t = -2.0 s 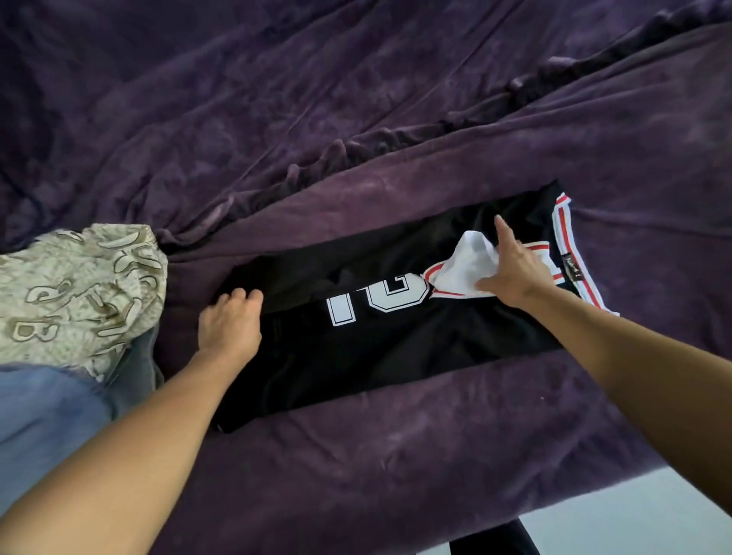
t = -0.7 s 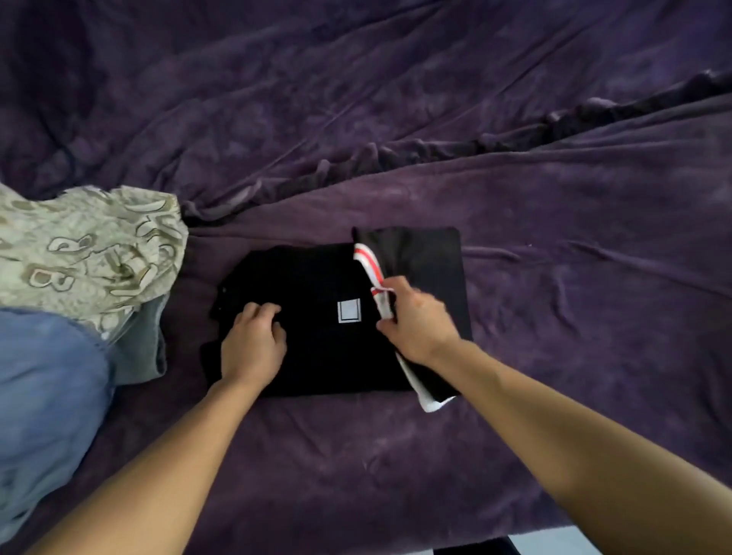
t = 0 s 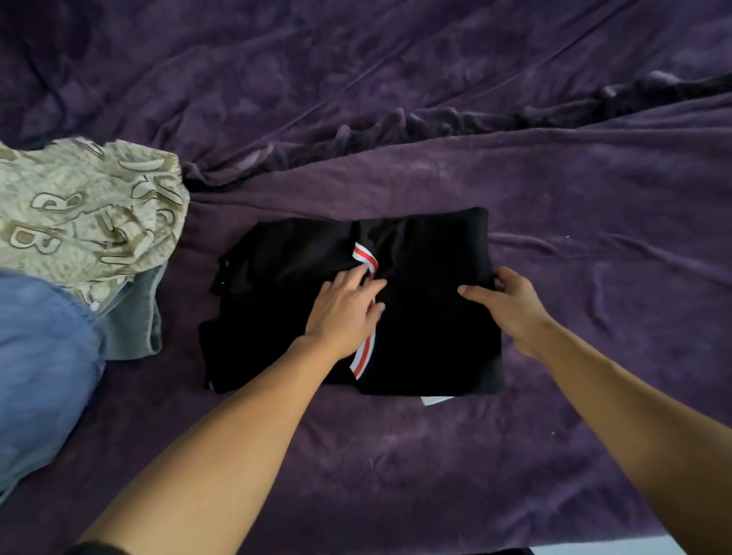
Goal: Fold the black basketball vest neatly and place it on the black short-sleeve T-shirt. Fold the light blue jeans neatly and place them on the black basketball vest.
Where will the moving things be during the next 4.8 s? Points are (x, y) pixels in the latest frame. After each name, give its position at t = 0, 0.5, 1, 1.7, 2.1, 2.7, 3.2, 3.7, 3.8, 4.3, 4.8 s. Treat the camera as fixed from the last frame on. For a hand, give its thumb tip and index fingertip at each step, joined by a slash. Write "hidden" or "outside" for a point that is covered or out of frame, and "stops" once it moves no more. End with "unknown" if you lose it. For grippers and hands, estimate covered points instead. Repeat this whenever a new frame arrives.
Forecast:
black basketball vest: (366, 307) (216, 320) (224, 314) outside hidden hidden outside outside stops
left hand: (382, 302)/(382, 277) (132, 320)/(140, 311) (246, 274)/(217, 241) (573, 468)/(552, 402) outside outside outside outside outside outside unknown
right hand: (461, 289)/(470, 281) (204, 314)/(233, 279) (296, 309)/(333, 268) (624, 533)/(678, 470) outside outside outside outside outside outside outside

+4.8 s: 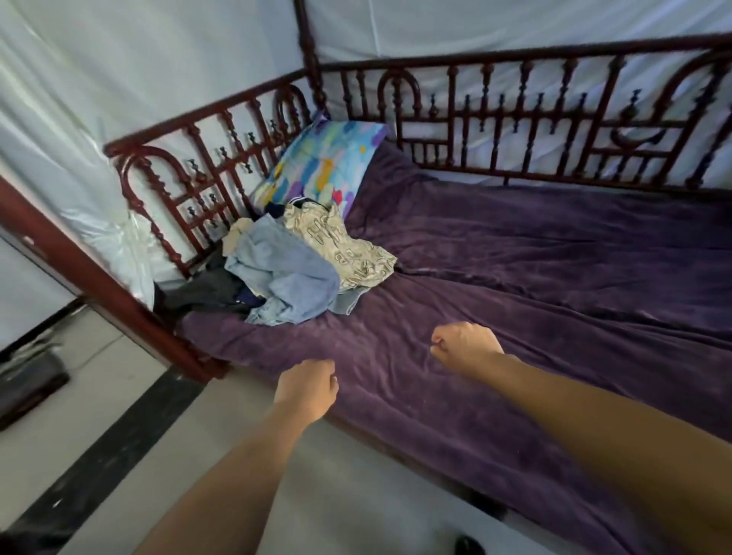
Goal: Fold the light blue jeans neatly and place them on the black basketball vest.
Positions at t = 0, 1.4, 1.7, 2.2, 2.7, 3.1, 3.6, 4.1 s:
light blue jeans: (286, 272) (271, 251) (258, 227) (200, 189) (174, 185) (154, 173) (163, 178) (164, 138)
left hand: (335, 371)/(331, 372) (258, 314)/(262, 312) (264, 272)/(260, 276) (251, 169)/(249, 176) (215, 136)/(219, 132) (202, 128)/(209, 123) (253, 199)/(255, 206) (205, 41)/(211, 52)
right hand: (432, 343)/(434, 340) (276, 326)/(290, 316) (299, 282)/(297, 287) (259, 199)/(289, 187) (275, 193)/(282, 192) (229, 143)/(228, 149) (241, 121)/(230, 124) (270, 97)/(265, 107)

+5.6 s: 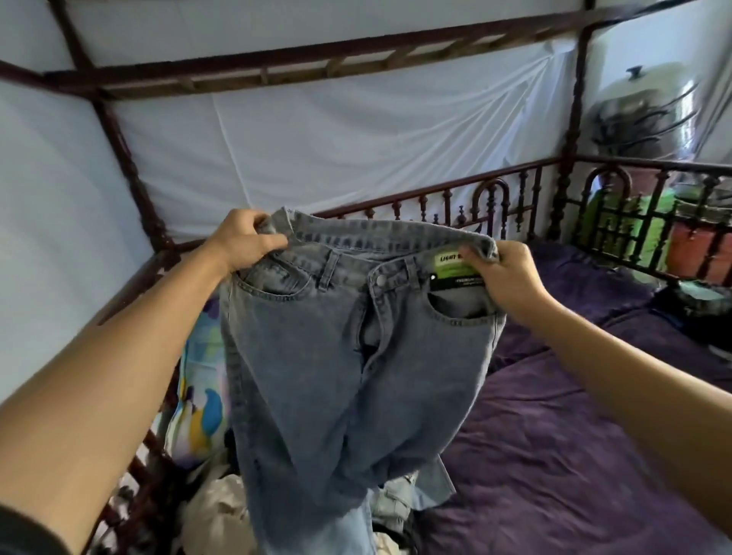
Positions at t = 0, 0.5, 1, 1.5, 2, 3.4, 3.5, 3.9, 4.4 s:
light blue jeans: (349, 383) (470, 347) (611, 346) (643, 416) (616, 432) (568, 392) (563, 389) (568, 390) (578, 382)
left hand: (288, 241)/(278, 238) (448, 177)/(443, 183) (607, 250)/(592, 263) (639, 314)/(644, 316) (598, 428)/(580, 425) (454, 430)/(446, 422) (441, 402)/(426, 393) (458, 409)/(453, 411) (482, 405)/(482, 413)
right hand: (460, 251)/(460, 264) (636, 249)/(618, 268) (728, 321)/(716, 328) outside (642, 379)/(629, 373) (518, 369)/(517, 371) (514, 356)/(513, 358) (530, 421)/(517, 403) (540, 392)/(543, 387)

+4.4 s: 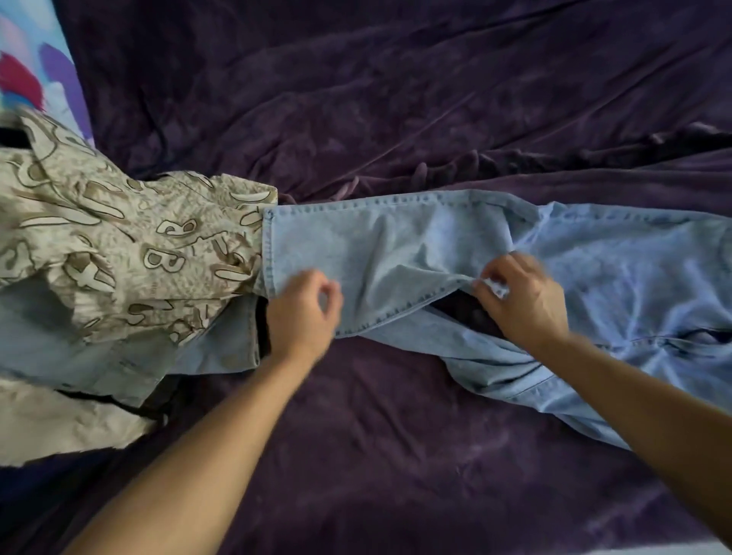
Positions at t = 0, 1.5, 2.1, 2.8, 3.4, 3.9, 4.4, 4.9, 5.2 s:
light blue jeans: (560, 315) (548, 389) (543, 405) (530, 343) (728, 377) (628, 329) (625, 357) (675, 309) (622, 268)
left hand: (331, 283)/(326, 295) (230, 435)/(205, 427) (238, 517)/(243, 495) (619, 412)/(610, 394) outside outside/(719, 394) (628, 475)/(622, 447) (635, 277)/(626, 273) (583, 206)/(573, 184)
right hand: (474, 283)/(486, 277) (477, 344)/(472, 331) (453, 515)/(444, 511) outside outside outside outside outside outside

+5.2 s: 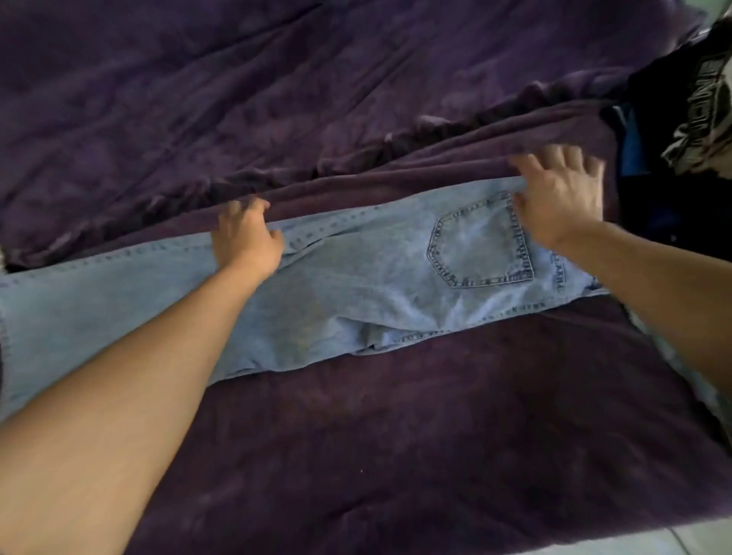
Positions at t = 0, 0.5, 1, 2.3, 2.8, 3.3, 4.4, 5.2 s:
light blue jeans: (320, 286) (306, 286) (209, 313) (164, 315) (148, 305) (351, 279) (281, 291) (155, 313)
left hand: (271, 225)/(263, 204) (168, 435)/(154, 405) (65, 505)/(66, 482) (10, 357)/(9, 359) (121, 302)/(112, 303) (330, 318)/(328, 286) (272, 348)/(278, 312) (70, 367)/(88, 355)
right hand: (522, 196)/(524, 162) (301, 323)/(298, 321) (176, 313)/(233, 309) (117, 338)/(125, 297) (250, 284)/(268, 273) (543, 264)/(575, 249) (356, 285)/(364, 264) (129, 313)/(153, 278)

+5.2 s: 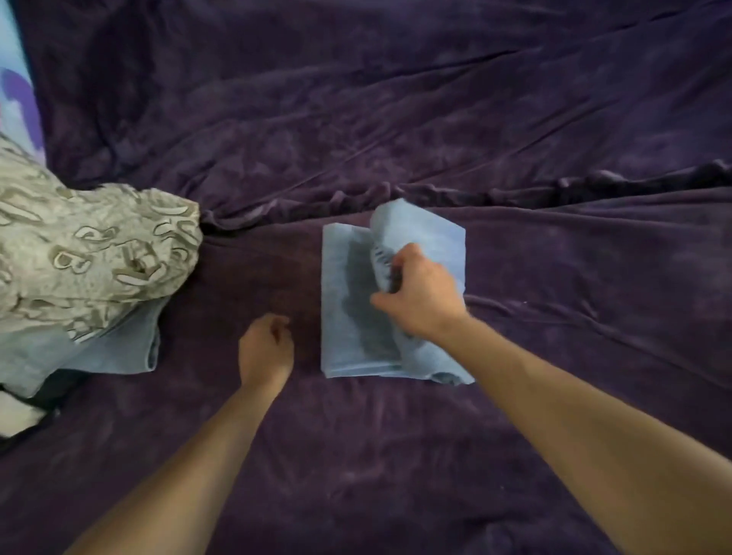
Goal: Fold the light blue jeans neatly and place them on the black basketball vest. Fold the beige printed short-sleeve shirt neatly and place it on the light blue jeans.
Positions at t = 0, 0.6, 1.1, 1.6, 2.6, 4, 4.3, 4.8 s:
light blue jeans: (395, 300) (383, 307) (382, 307) (502, 333) outside hidden hidden hidden
left hand: (277, 327)/(287, 321) (356, 274)/(346, 242) (353, 303)/(337, 280) (455, 321)/(453, 291) outside outside outside outside
right hand: (376, 295)/(395, 269) (390, 312)/(405, 279) (421, 302)/(452, 282) (556, 331)/(578, 298) outside outside outside (6, 384)/(39, 368)

